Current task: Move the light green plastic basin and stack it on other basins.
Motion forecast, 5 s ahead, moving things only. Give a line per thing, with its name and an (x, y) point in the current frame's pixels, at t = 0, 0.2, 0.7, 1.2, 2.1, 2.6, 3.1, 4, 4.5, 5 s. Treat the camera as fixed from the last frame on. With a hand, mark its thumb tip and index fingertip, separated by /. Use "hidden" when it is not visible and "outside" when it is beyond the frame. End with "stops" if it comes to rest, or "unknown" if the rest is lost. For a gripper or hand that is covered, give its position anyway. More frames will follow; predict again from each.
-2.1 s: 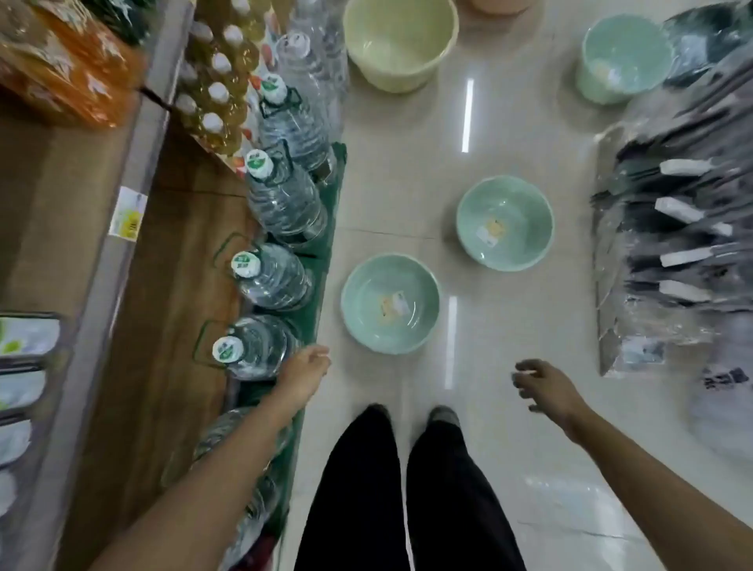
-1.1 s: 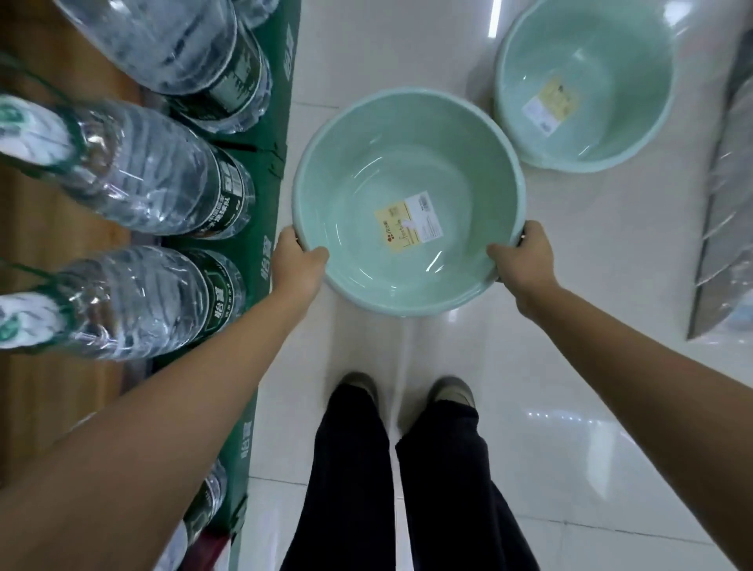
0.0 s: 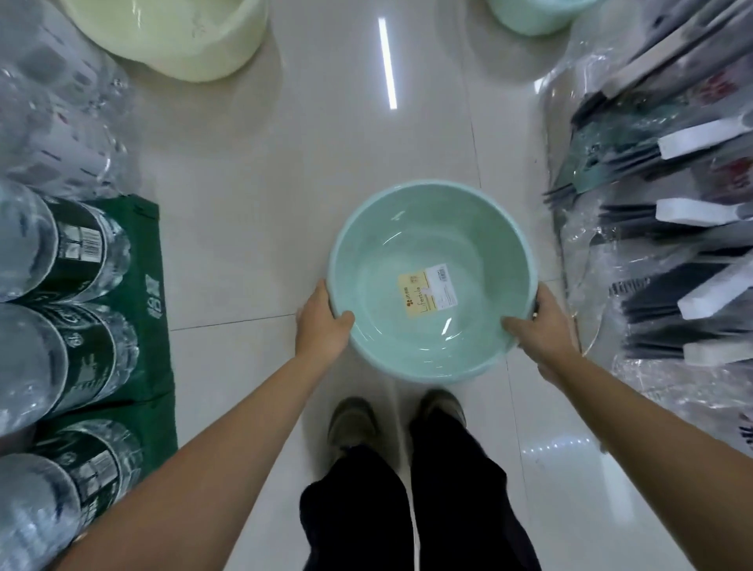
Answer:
light green plastic basin: (432, 280) (423, 274) (421, 271) (441, 266) outside outside outside outside outside outside
left hand: (345, 314)/(341, 288) (351, 308)/(345, 281) (357, 282)/(341, 264) (353, 264)/(342, 248) outside outside outside outside outside outside
right hand: (503, 322)/(511, 287) (489, 310)/(496, 280) (474, 280)/(491, 265) (519, 269)/(530, 259) outside outside outside outside outside outside

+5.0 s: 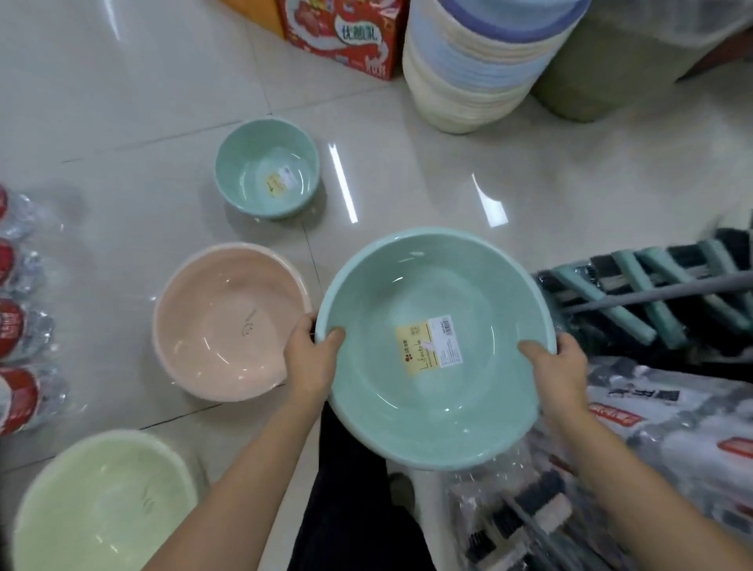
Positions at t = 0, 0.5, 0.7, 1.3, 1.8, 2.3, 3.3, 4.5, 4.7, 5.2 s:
light green plastic basin: (435, 348) (321, 131) (289, 84) (260, 129) (257, 152) (261, 159) outside outside outside outside
left hand: (337, 326)/(334, 311) (248, 184)/(238, 175) (239, 153)/(218, 144) (235, 187)/(225, 183) (237, 202)/(231, 203) (243, 204)/(233, 205) outside outside outside outside
right hand: (523, 337)/(530, 330) (412, 127)/(418, 118) (367, 81)/(369, 74) (308, 111)/(311, 106) (301, 134)/(304, 130) (302, 145)/(302, 136) outside outside outside outside

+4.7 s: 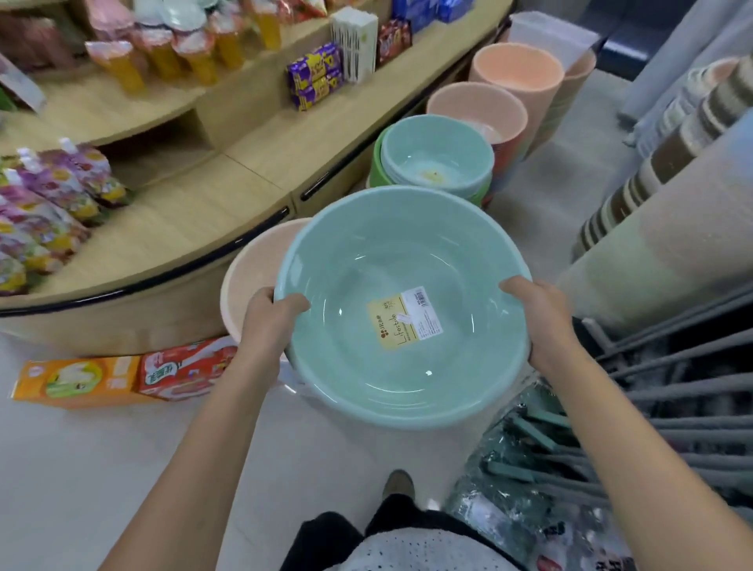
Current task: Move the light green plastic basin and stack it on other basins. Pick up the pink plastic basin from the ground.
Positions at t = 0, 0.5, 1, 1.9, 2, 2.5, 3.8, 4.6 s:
light green plastic basin: (404, 306) (457, 183) (471, 90) (450, 112) (447, 117) (443, 125) (458, 118) hidden
left hand: (304, 302)/(301, 292) (373, 182)/(370, 178) (399, 110)/(398, 110) (399, 153)/(403, 155) (400, 156)/(401, 163) (399, 153)/(398, 158) (473, 305)/(463, 307) (441, 528)/(429, 532)
right hand: (500, 287)/(499, 289) (533, 181)/(532, 181) (527, 100)/(526, 101) (478, 112)/(478, 117) (476, 114)/(476, 121) (473, 129)/(475, 132) (441, 228)/(443, 233) (372, 374)/(375, 382)

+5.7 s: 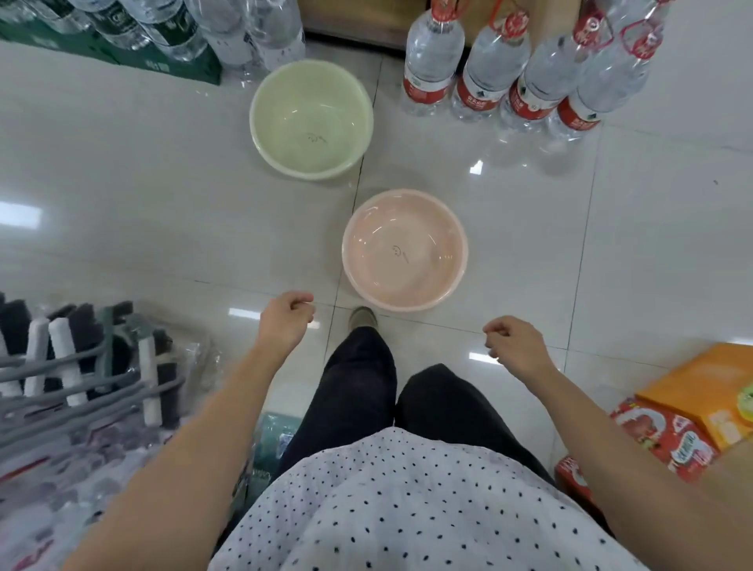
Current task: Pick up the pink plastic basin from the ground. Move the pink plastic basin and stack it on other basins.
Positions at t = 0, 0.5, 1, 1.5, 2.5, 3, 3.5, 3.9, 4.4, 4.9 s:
pink plastic basin with smiley: (405, 250) (405, 250) (404, 248) (393, 236) (288, 96) (301, 114) (307, 113) (309, 116) (303, 113) (280, 27)
left hand: (307, 304)/(312, 295) (321, 249)/(321, 244) (356, 255)/(343, 253) (333, 253)/(326, 246) (219, 101)/(210, 103) (242, 115)/(235, 116) (254, 124)/(244, 120) (258, 121)/(246, 116) (246, 114)/(237, 121) (191, 24)/(186, 32)
right hand: (493, 336)/(484, 332) (460, 273)/(463, 270) (447, 245)/(465, 238) (450, 227)/(458, 228) (356, 84)/(368, 82) (357, 102)/(368, 99) (360, 109)/(366, 105) (363, 119)/(373, 112) (362, 111)/(370, 109) (359, 23)/(374, 24)

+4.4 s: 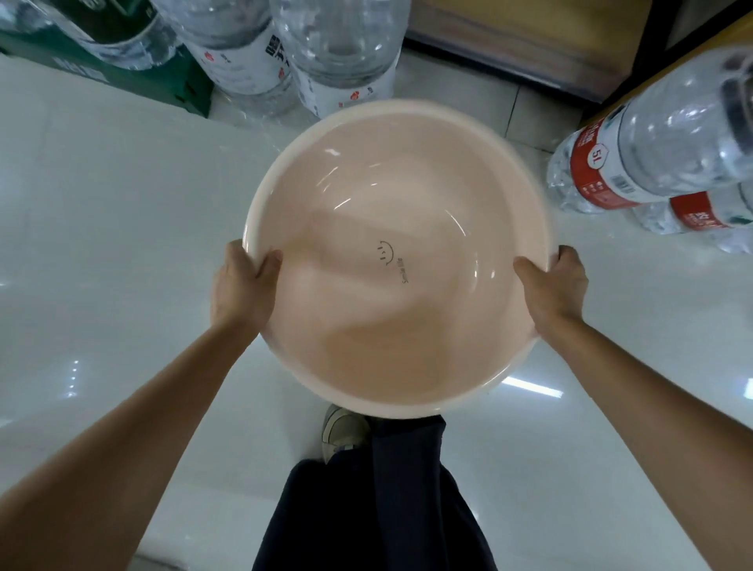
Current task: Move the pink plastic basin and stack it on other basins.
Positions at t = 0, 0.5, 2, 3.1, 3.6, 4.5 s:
pink plastic basin with smiley: (400, 258) (542, 237) hidden hidden hidden hidden
left hand: (272, 251)/(249, 253) (70, 184)/(61, 191) unknown
right hand: (525, 260)/(541, 257) outside unknown

